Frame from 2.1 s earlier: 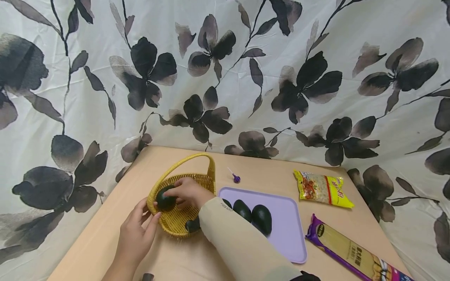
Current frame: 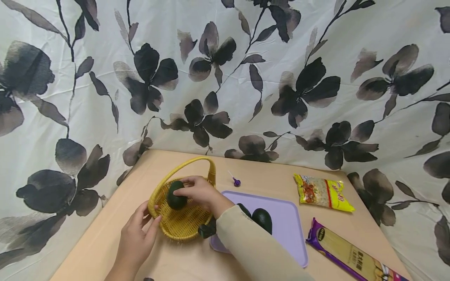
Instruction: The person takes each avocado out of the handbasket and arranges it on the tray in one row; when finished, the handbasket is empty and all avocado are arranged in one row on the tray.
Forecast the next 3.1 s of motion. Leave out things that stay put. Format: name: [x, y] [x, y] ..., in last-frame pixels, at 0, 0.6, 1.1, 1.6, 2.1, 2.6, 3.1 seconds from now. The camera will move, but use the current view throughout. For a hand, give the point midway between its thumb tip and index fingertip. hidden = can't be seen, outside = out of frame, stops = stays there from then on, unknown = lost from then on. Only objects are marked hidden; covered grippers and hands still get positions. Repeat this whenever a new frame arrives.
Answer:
dark green avocado: [176, 196] [201, 196] [225, 198] [245, 199] [265, 205] [281, 214] [284, 224]
right hand: [173, 189] [198, 188] [224, 190] [246, 192] [267, 199] [283, 208] [285, 217]

